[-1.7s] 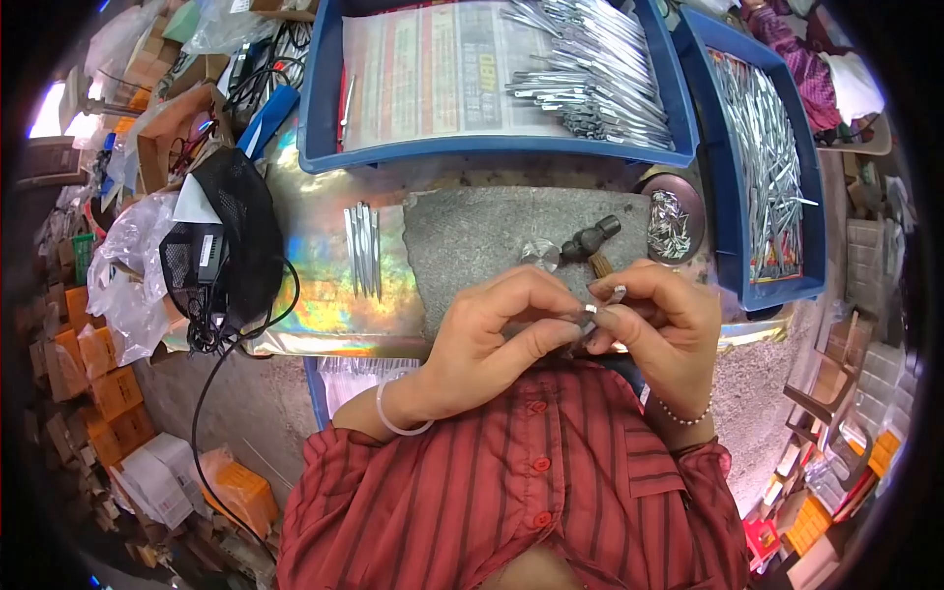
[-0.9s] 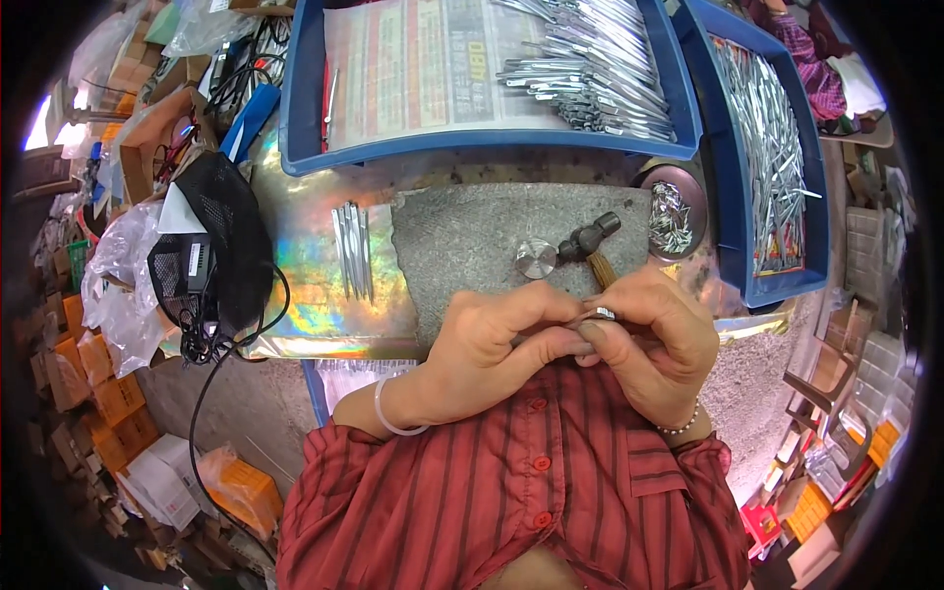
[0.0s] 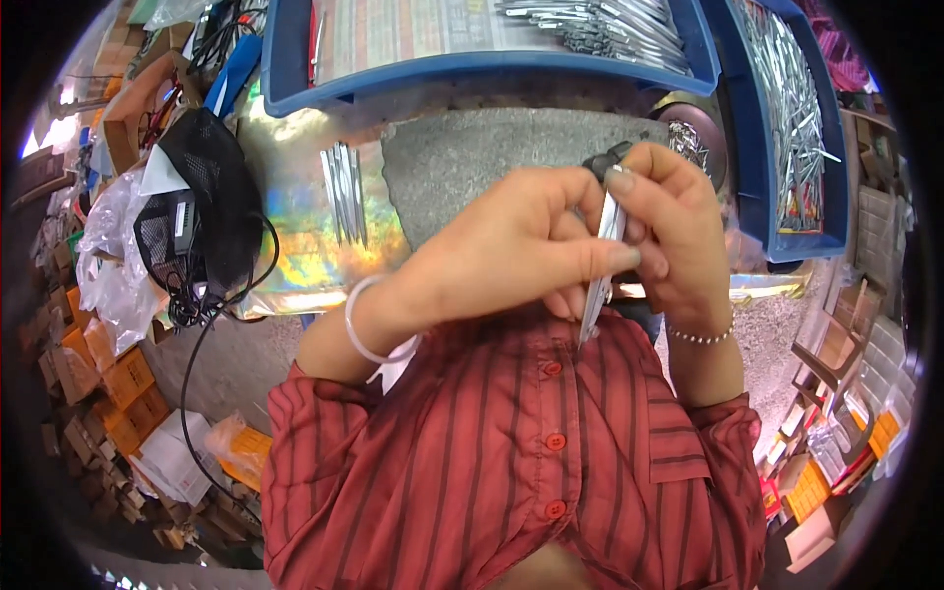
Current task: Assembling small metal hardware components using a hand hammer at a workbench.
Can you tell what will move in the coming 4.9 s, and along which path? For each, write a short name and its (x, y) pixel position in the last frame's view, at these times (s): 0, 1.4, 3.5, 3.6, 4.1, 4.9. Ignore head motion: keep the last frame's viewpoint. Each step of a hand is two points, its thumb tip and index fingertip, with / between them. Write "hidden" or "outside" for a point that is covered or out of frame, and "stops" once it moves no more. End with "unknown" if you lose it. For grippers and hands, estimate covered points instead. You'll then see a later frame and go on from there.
slim tapered metal handle: (600, 265) (553, 236) (559, 292) (557, 293) (540, 308) (523, 312)
pointed metal nipper piece with pivot pin: (611, 268) hidden (710, 234) stops
left hand: (630, 258)/(606, 244) (543, 227)/(529, 216) (554, 301)/(562, 270) (552, 301)/(561, 272) (539, 319)/(541, 285) (517, 320)/(530, 290)
right hand: (615, 175)/(626, 194) (658, 250)/(663, 209) (553, 240)/(548, 224) (550, 241)/(546, 226) (536, 251)/(527, 239) (507, 261)/(503, 251)

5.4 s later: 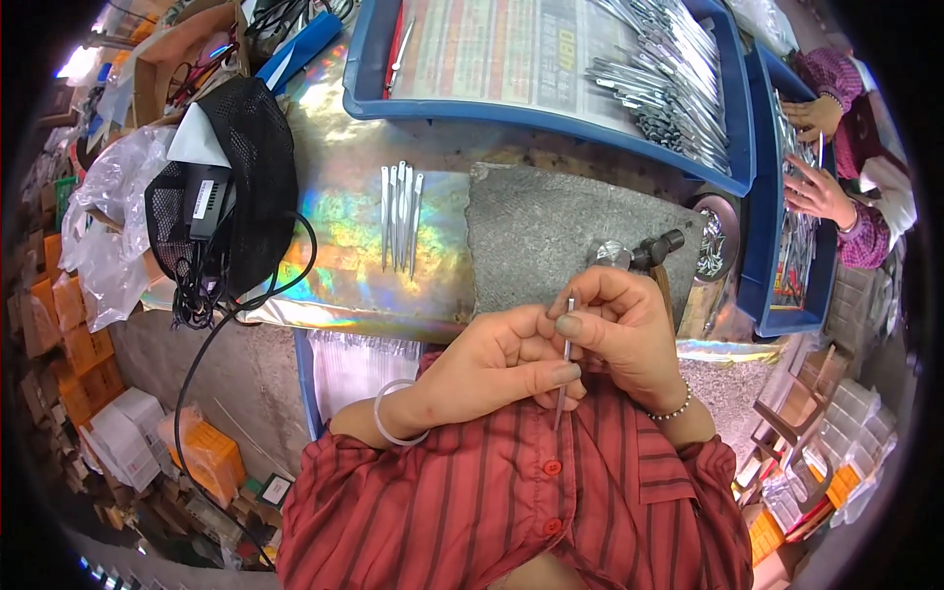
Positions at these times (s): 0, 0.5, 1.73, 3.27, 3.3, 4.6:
ball-peen hammer with wooden handle: (656, 265) (656, 265) (654, 277) (676, 292) (690, 298) (741, 272)
slim tapered metal handle: (565, 363) (563, 359) (388, 216) stops
slim tapered metal handle: hidden hidden hidden outside outside (532, 267)
left hand: (567, 371)/(577, 348) (562, 369)/(572, 348) (388, 201)/(378, 178) outside outside (555, 291)/(558, 283)
right hand: (562, 320)/(562, 308) (562, 314)/(557, 304) (673, 306)/(689, 279) (680, 317)/(695, 291) (690, 313)/(703, 291) (720, 276)/(720, 275)

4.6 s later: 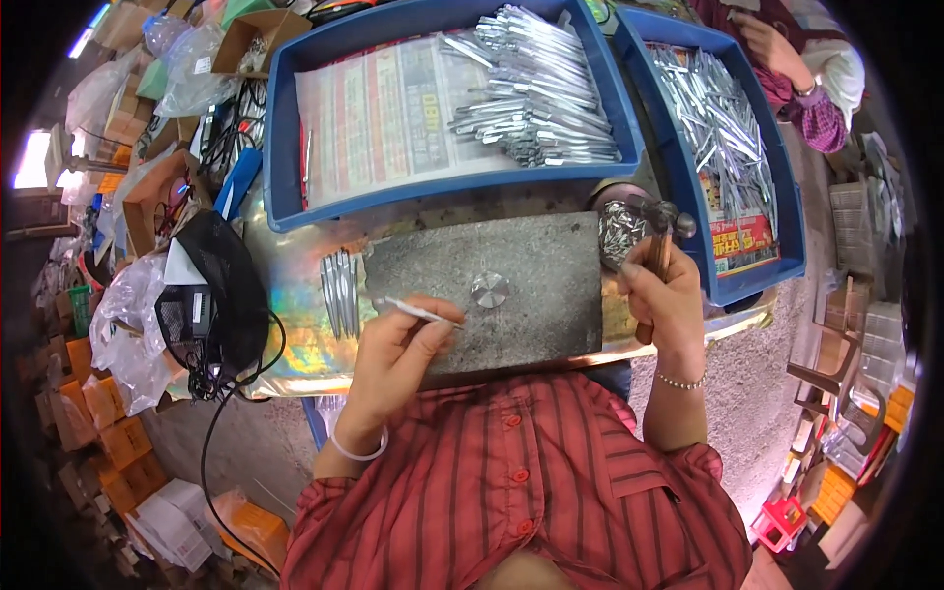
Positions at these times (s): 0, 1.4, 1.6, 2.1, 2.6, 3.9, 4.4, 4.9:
ball-peen hammer with wooden handle: (659, 251) (577, 281) (578, 287) (568, 301) (565, 303) (616, 322) (583, 345) (757, 489)
slim tapered metal handle: (423, 313) (433, 295) (416, 284) (437, 292) (443, 297) (512, 308) (519, 309) (522, 313)
left hand: (447, 328)/(453, 320) (460, 309)/(466, 299) (458, 297)/(456, 290) (477, 300)/(479, 293) (480, 300)/(482, 294) (497, 312)/(502, 306) (501, 303)/(507, 298) (506, 306)/(505, 302)
right hand: (630, 265)/(632, 263) (548, 317)/(532, 312) (560, 311)/(551, 296) (551, 325)/(548, 305) (545, 325)/(553, 307) (590, 389)/(593, 315) (610, 385)/(599, 333) (608, 392)/(598, 329)

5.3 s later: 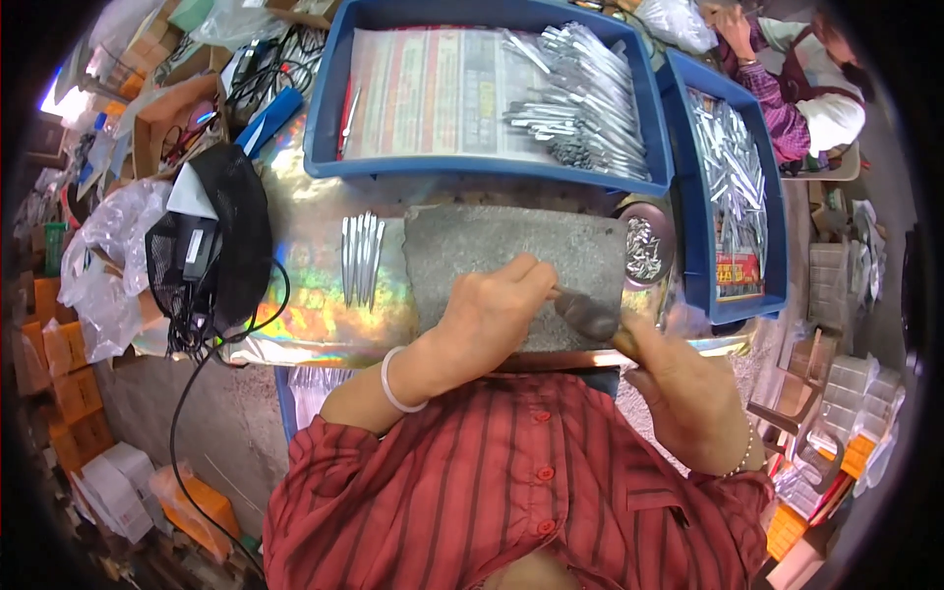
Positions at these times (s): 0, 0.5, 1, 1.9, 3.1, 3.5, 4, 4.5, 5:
ball-peen hammer with wooden handle: (605, 327) (611, 274) (595, 274) stops
slim tapered metal handle: (555, 292) (463, 247) (522, 253) (587, 329) (572, 332) (575, 330) (586, 324) (590, 320) (487, 278)
pointed metal nipper piece with pivot pin: hidden hidden (674, 294) (605, 345) (592, 314) (582, 332) (591, 331) (595, 326) (667, 325)
left hand: (531, 287)/(547, 283) (494, 273)/(508, 273) (542, 270)/(538, 248) (577, 344)/(590, 319) (573, 352)/(561, 338) (596, 314)/(576, 319) (616, 298)/(591, 309) (623, 297)/(598, 311) (507, 293)/(497, 278)
right hand: (661, 405)/(660, 352) (623, 319)/(632, 277) (675, 300)/(688, 281) (621, 335)/(612, 324) (579, 328)/(589, 312) (584, 265)/(592, 279) (607, 255)/(612, 274) (616, 258)/(617, 275) (682, 296)/(684, 292)

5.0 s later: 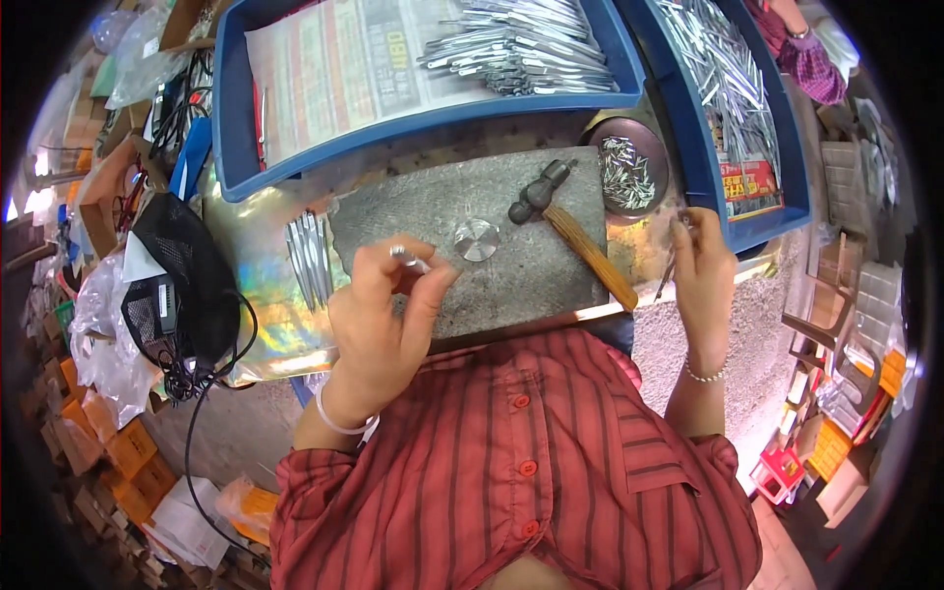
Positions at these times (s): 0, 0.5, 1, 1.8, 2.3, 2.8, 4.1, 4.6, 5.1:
ball-peen hammer with wooden handle: (566, 224) (566, 224) (563, 219) (574, 235) (587, 264) (616, 310) (564, 215) stops
slim tapered metal handle: (415, 263) (411, 273) (422, 235) (455, 261) (504, 264) hidden (392, 223) (452, 300) (526, 300)
pointed metal nipper piece with pivot pin: (671, 260) (671, 249) (671, 237) (671, 237) hidden hidden (676, 212) (680, 287) (539, 331)
left hand: (445, 273)/(426, 259) (447, 281)/(447, 267) (461, 246)/(464, 244) (475, 254)/(475, 247) (484, 266)/(486, 261) unknown
right hand: (683, 223)/(685, 216) (635, 246)/(645, 211) (593, 262)/(600, 221) (584, 292)/(584, 247) (595, 331)/(605, 240) (640, 359)/(628, 286) (666, 220)/(680, 188) (689, 268)/(687, 256) (554, 311)/(553, 291)

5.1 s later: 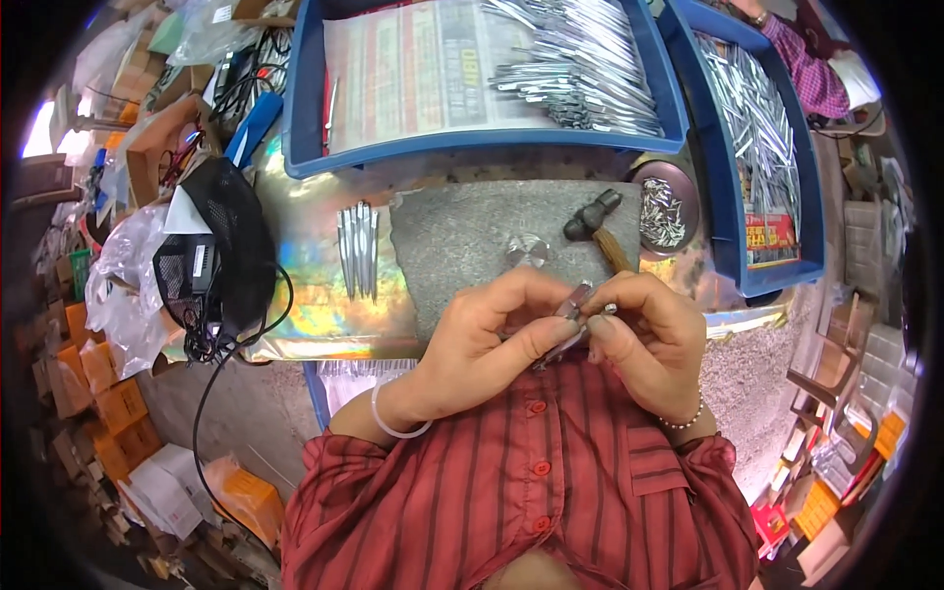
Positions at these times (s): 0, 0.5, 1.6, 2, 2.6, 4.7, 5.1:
slim tapered metal handle: (568, 308) (569, 314) (568, 306) (579, 307) (595, 305) (531, 296) (536, 295)
pointed metal nipper piece with pivot pin: (578, 336) (590, 301) (578, 308) (587, 311) (639, 309) (668, 233) (668, 233)
left hand: (562, 331)/(573, 301) (561, 334)/(563, 310) (599, 268)/(571, 276) (617, 277)/(584, 282) (624, 287)/(601, 279) (536, 314)/(529, 298) (542, 322)/(530, 302)
right hand: (592, 321)/(592, 303) (576, 315)/(588, 294) (589, 226)/(597, 241) (612, 232)/(615, 249) (699, 247)/(690, 250) (532, 253)/(528, 261) (542, 249)/(530, 264)

